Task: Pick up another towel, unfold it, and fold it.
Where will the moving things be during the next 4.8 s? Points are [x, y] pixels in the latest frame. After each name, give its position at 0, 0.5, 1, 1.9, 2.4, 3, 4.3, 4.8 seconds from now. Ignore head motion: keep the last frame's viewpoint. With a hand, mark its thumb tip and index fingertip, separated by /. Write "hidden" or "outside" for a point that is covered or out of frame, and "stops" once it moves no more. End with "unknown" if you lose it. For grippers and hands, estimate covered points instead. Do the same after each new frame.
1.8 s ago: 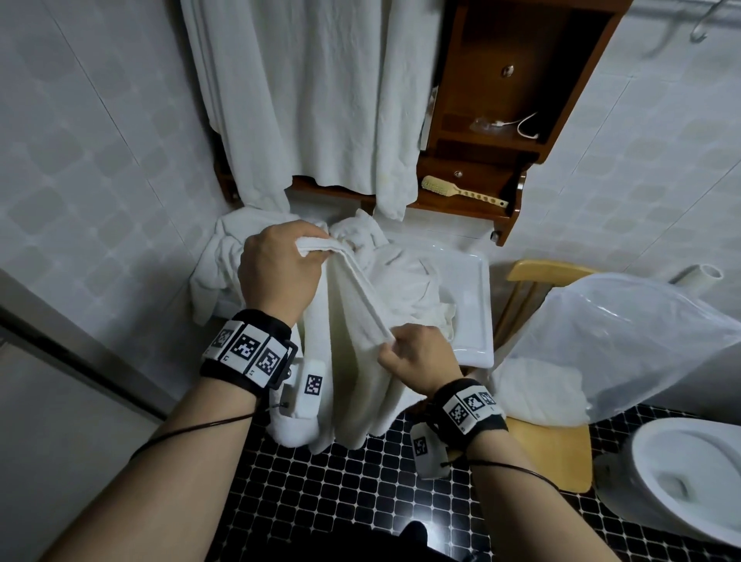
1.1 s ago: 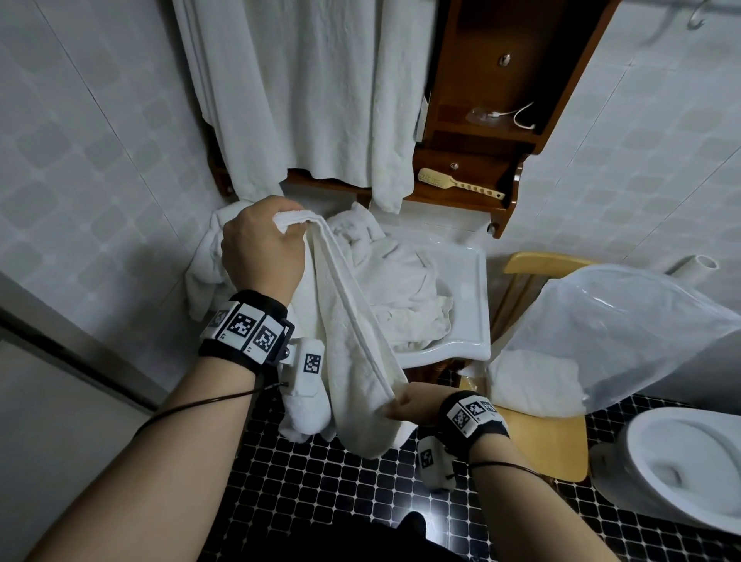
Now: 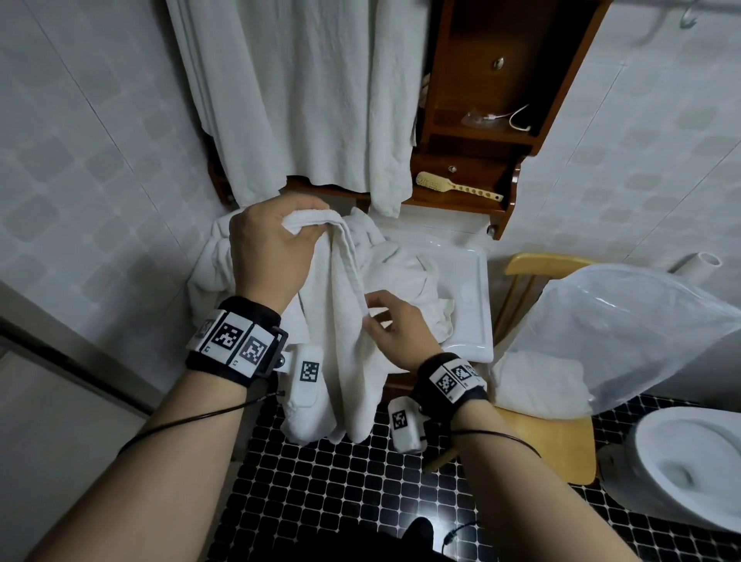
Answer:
white towel: [336, 330] [336, 329] [358, 331] [361, 322] [352, 341] [367, 363] [335, 368] [347, 376]
left hand: [323, 222]/[324, 208] [317, 223]/[313, 209] [299, 231]/[298, 220] [282, 243]/[272, 245] [298, 355]/[297, 357] [324, 297]/[332, 282] [279, 276]/[316, 268] [292, 271]/[330, 271]
right hand: [367, 319]/[363, 303] [363, 323]/[381, 328] [424, 304]/[435, 316] [482, 278]/[475, 271] [393, 246]/[386, 230] [401, 285]/[400, 279] [370, 354]/[372, 354] [357, 356]/[382, 322]

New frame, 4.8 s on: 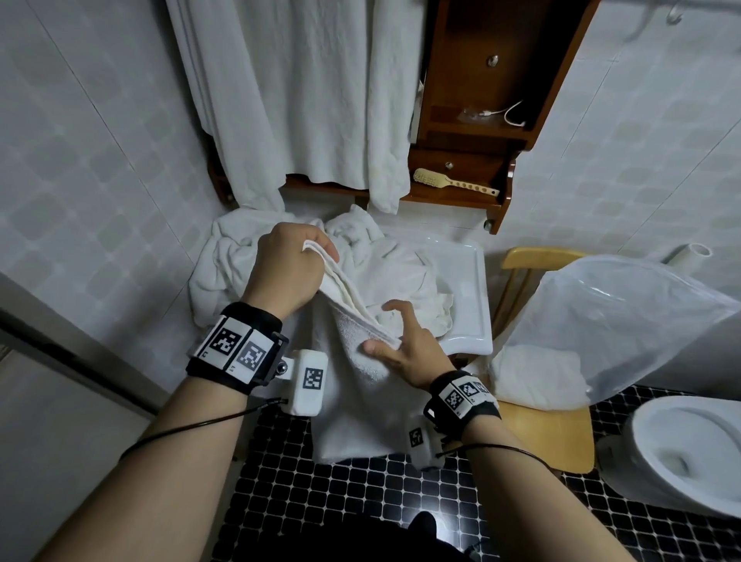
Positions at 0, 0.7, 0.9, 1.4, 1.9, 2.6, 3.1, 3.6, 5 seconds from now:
white towel: [353, 365] [356, 349] [360, 345] [369, 349] [381, 368] [370, 357] [363, 377] [369, 357] [370, 348]
left hand: [298, 263]/[335, 263] [291, 262]/[319, 258] [280, 266]/[311, 264] [319, 303]/[312, 280] [358, 308]/[355, 310] [358, 281]/[344, 298] [393, 292]/[350, 309] [372, 330]/[327, 317] [382, 341]/[386, 256]
right hand: [362, 346]/[385, 314] [401, 304]/[404, 302] [382, 324]/[400, 321] [368, 313]/[393, 317] [370, 316]/[390, 307] [358, 299]/[404, 311] [361, 312]/[368, 321] [430, 302]/[429, 316] [397, 285]/[387, 279]

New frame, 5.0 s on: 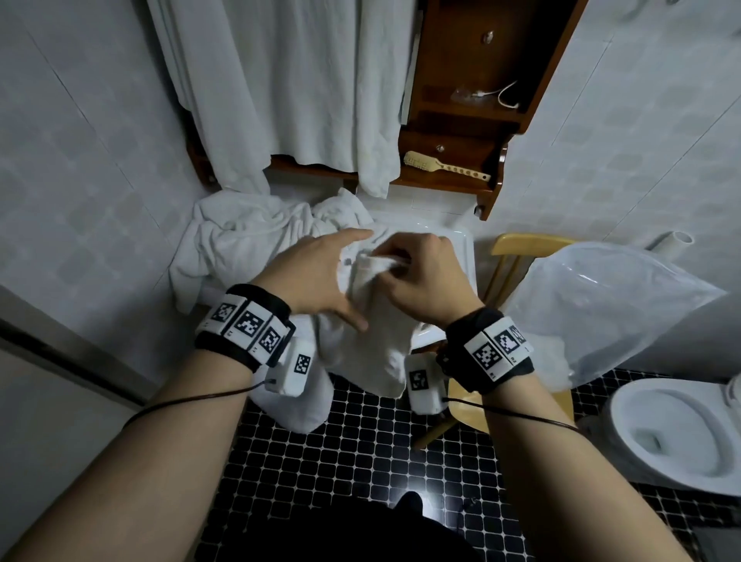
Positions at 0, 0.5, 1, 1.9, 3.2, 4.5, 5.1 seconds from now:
white towel: [359, 336] [363, 315] [353, 255] [349, 259] [343, 367] [351, 405] [365, 380]
left hand: [371, 330]/[375, 242] [386, 230]/[372, 219] [353, 138]/[338, 150] [337, 145]/[319, 155] [358, 290]/[373, 270] [389, 324]/[359, 342] [414, 340]/[399, 308]
right hand: [386, 272]/[376, 266] [383, 314]/[394, 286] [420, 366]/[424, 367] [415, 355]/[411, 340] [359, 294]/[372, 255] [390, 322]/[381, 340] [398, 350]/[381, 338]

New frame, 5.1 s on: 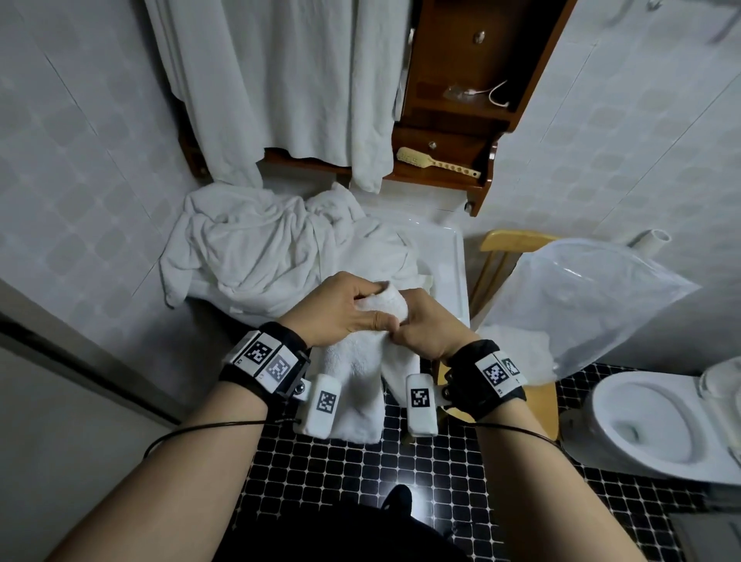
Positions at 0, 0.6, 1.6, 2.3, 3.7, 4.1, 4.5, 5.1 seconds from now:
white towel: [361, 365] [370, 375] [350, 339] [348, 329] [253, 249] [317, 211] [349, 234] [316, 229]
left hand: [409, 324]/[393, 296] [377, 367]/[371, 322] [368, 294]/[347, 302] [316, 318]/[307, 263] [259, 287]/[255, 272] [268, 173]/[261, 172] [311, 223]/[308, 213] [255, 216]/[238, 205]
right hand: [392, 336]/[377, 324] [411, 310]/[377, 303] [392, 274]/[379, 305] [356, 317]/[342, 308] [238, 158]/[266, 196] [392, 160]/[383, 181] [440, 224]/[444, 244] [333, 217]/[323, 206]

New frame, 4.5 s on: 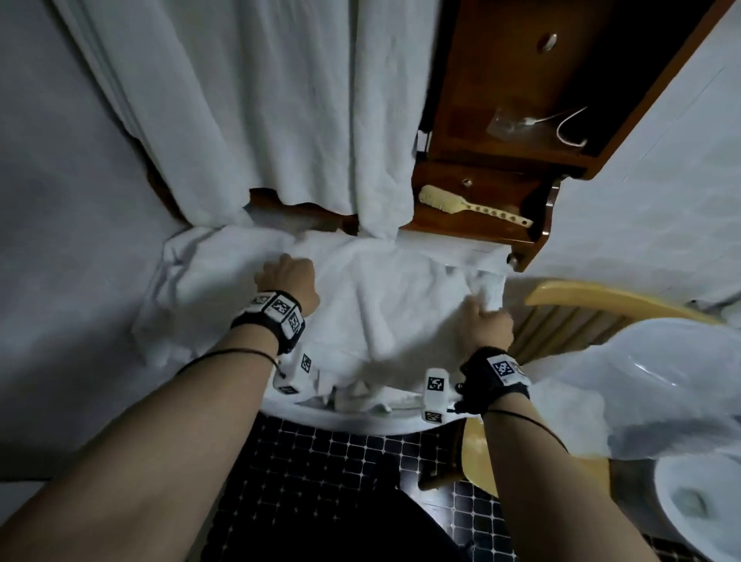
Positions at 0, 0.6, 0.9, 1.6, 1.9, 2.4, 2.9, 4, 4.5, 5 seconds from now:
white towel: [353, 307] [311, 297] [298, 297] [281, 286] [290, 286] [309, 287] [316, 290] [301, 282] [299, 298] [357, 298]
left hand: [303, 293]/[302, 276] [237, 280]/[216, 263] [232, 282]/[202, 286] [207, 249]/[196, 253] [235, 262]/[227, 243] [365, 311]/[375, 296] [376, 326]/[394, 302] [334, 249]/[348, 266] [314, 273]/[300, 266] [365, 271]/[339, 246]
right hand: [474, 298]/[479, 318] [331, 288]/[320, 271] [290, 301]/[285, 267] [315, 298]/[332, 255] [358, 302]/[365, 290] [445, 325]/[451, 327] [446, 336]/[442, 354] [329, 303]/[351, 266] [361, 308]/[382, 311] [410, 299]/[416, 292]

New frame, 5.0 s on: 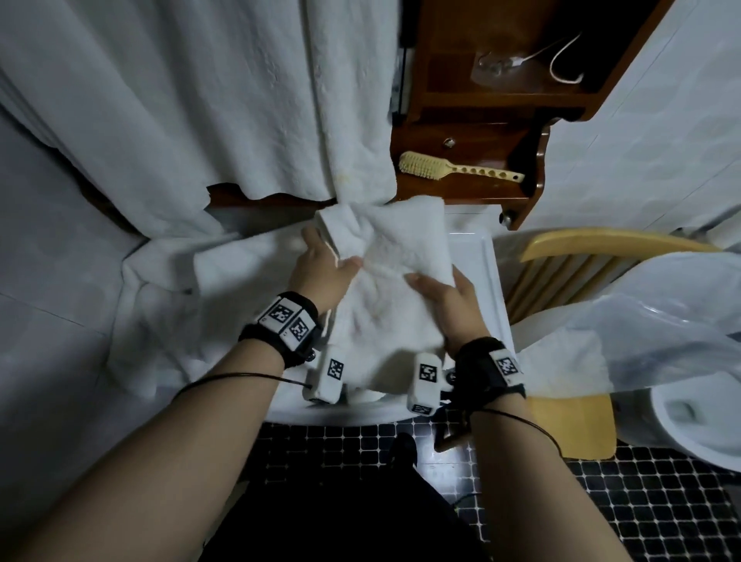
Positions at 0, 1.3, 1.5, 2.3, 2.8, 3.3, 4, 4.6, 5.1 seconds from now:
white towel: [353, 290] [318, 306] [296, 299] [265, 291] [262, 282] [273, 277] [286, 290] [326, 299] [348, 306]
left hand: [356, 259]/[322, 235] [246, 266]/[223, 270] [250, 288]/[229, 247] [231, 404]/[227, 384] [221, 340]/[236, 331] [222, 383]/[238, 340] [249, 359]/[243, 329] [269, 317]/[266, 327] [266, 338]/[265, 335]
right hand: [410, 282]/[414, 272] [348, 325]/[388, 239] [292, 321]/[335, 235] [266, 316]/[251, 271] [267, 289]/[308, 304] [297, 277]/[303, 287] [234, 323]/[258, 250] [384, 299]/[409, 240] [358, 321]/[383, 278]

